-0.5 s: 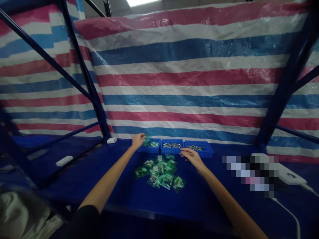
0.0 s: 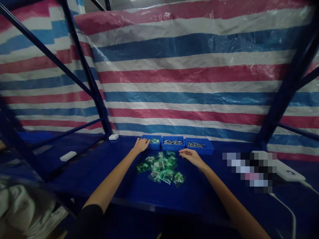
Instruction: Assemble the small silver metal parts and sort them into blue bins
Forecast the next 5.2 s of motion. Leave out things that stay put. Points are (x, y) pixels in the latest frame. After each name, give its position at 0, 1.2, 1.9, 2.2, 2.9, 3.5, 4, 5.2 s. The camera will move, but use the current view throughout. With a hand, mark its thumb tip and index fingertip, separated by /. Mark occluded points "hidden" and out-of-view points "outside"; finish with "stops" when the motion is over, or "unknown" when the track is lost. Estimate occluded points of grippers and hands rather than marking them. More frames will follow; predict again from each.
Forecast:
small green plastic parts bag: hidden (177, 157) (178, 149) (177, 148) (159, 138) hidden hidden hidden
small green plastic parts bag: (178, 179) (178, 179) (178, 179) (178, 179) (178, 179) (178, 179) (182, 165) (172, 161)
left hand: (150, 140)/(148, 144) (177, 159)/(175, 156) (178, 150)/(177, 150) (176, 149)/(175, 150) (158, 139)/(157, 136) (149, 138)/(149, 138) (169, 174)/(168, 160) (172, 162)/(169, 162)
right hand: (179, 154)/(178, 153) (184, 157)/(181, 154) (180, 153)/(180, 150) (182, 151)/(181, 149) (184, 148)/(185, 143) (187, 144)/(186, 145) (183, 171)/(183, 161) (175, 163)/(174, 159)

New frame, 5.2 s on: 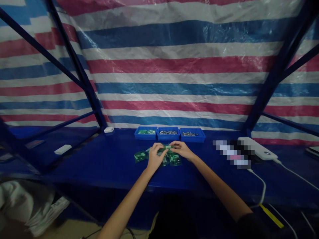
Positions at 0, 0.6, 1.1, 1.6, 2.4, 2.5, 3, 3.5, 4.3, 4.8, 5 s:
small green plastic parts bag: (167, 148) (166, 147) (146, 128) (141, 129) hidden hidden hidden hidden hidden hidden hidden
small green plastic parts bag: hidden hidden hidden hidden hidden hidden (173, 149) (166, 148) (168, 147) (165, 147) (165, 147)
left hand: (167, 150)/(164, 150) (164, 149)/(164, 147) (145, 127)/(144, 126) (140, 126)/(141, 127) (161, 146)/(164, 143) (169, 157)/(172, 153) (173, 161)/(171, 154) (164, 150)/(161, 148) (162, 152)/(163, 155) (166, 151)/(164, 149) (165, 149)/(163, 151)
right hand: (170, 150)/(169, 147) (170, 148)/(168, 144) (171, 146)/(169, 143) (174, 143)/(171, 139) (173, 147)/(174, 146) (173, 146)/(175, 148) (175, 145)/(177, 150) (172, 147)/(169, 147) (176, 148)/(172, 151) (170, 150)/(168, 147) (170, 149)/(168, 146)

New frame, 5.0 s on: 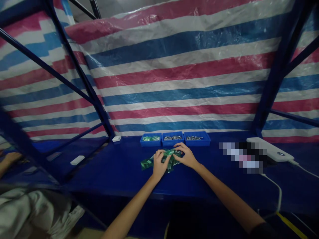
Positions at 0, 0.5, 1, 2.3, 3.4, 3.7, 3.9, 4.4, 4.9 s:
small green plastic parts bag: (169, 153) (161, 151) (155, 135) hidden hidden hidden hidden hidden hidden
small green plastic parts bag: hidden hidden hidden (181, 145) (174, 151) (175, 151) (173, 151) (148, 132) hidden
left hand: (170, 155)/(168, 157) (162, 150)/(161, 148) (155, 134)/(155, 133) (174, 153)/(174, 149) (174, 153)/(173, 155) (174, 155)/(174, 158) (172, 151)/(172, 150) (146, 134)/(147, 132) (145, 139)/(146, 139)
right hand: (174, 155)/(173, 152) (176, 154)/(174, 151) (177, 153)/(175, 150) (182, 144)/(182, 142) (178, 152)/(179, 153) (179, 152)/(179, 155) (177, 151)/(176, 147) (177, 148)/(175, 144) (177, 151)/(175, 149)

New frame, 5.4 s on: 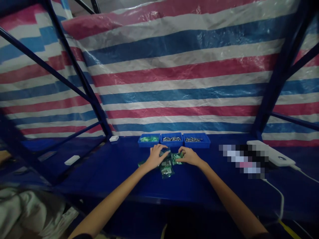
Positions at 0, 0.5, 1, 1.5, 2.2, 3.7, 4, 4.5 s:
small green plastic parts bag: (177, 158) (170, 153) (156, 143) (146, 136) hidden hidden hidden hidden
small green plastic parts bag: hidden hidden hidden hidden hidden (169, 153) (169, 157) (158, 140)
left hand: (168, 153)/(168, 149) (171, 154)/(170, 153) (159, 143)/(158, 141) (145, 134)/(147, 134) (154, 149)/(157, 144) (167, 159)/(168, 160) (168, 158)/(170, 155) (159, 140)/(158, 140)
right hand: (176, 161)/(178, 155) (175, 154)/(176, 151) (172, 157)/(171, 151) (172, 155)/(171, 153) (172, 161)/(171, 153) (175, 156)/(174, 158) (171, 157)/(171, 156) (174, 150)/(174, 150)

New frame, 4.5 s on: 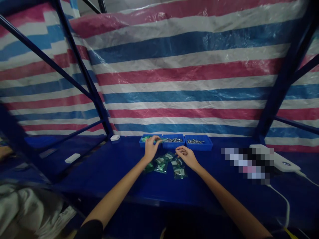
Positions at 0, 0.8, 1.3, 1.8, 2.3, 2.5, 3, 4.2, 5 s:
small green plastic parts bag: (169, 157) (169, 157) (169, 157) (170, 155) (176, 150) (177, 149) (166, 140) hidden hidden
small green plastic parts bag: (177, 163) (177, 163) (177, 163) (177, 163) (177, 163) (177, 163) (177, 163) (179, 162) (180, 148)
left hand: (162, 141)/(161, 140) (159, 134)/(159, 135) (173, 156)/(172, 152) (174, 157)/(172, 151) (176, 150)/(175, 148) (175, 153)/(175, 154) (163, 140)/(164, 143) (175, 142)/(175, 142) (178, 150)/(178, 152)
right hand: (176, 151)/(176, 151) (177, 155)/(177, 154) (180, 155)/(179, 153) (178, 155)/(178, 153) (178, 152)/(177, 150) (180, 151)/(178, 153) (179, 150)/(180, 144) (179, 166)/(179, 157) (184, 149)/(183, 149)

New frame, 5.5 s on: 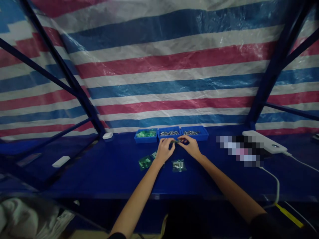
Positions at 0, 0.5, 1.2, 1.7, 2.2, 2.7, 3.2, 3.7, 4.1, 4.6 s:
small green plastic parts bag: (176, 141) (149, 133) (149, 134) hidden hidden hidden hidden hidden hidden hidden
small green plastic parts bag: (178, 165) (178, 165) (178, 165) (178, 165) (179, 147) (175, 141) (158, 131) (142, 133) hidden hidden
small green plastic parts bag: (159, 159) (159, 159) (159, 159) (159, 159) (159, 159) (159, 159) (159, 159) (159, 159) (159, 159) (171, 155)
left hand: (173, 144)/(176, 141) (144, 132)/(145, 131) (148, 136)/(153, 134) (154, 134)/(152, 131) (173, 144)/(173, 143) (171, 141)/(171, 141) (157, 132)/(157, 133) (140, 136)/(142, 135) (146, 140)/(145, 131) (172, 156)/(172, 150)
right hand: (179, 143)/(178, 139) (176, 144)/(176, 141) (177, 145)/(176, 145) (176, 159)/(174, 151) (177, 152)/(178, 146) (179, 141)/(177, 141) (180, 140)/(178, 134) (179, 139)/(177, 136) (178, 142)/(175, 140) (176, 149)/(173, 147)

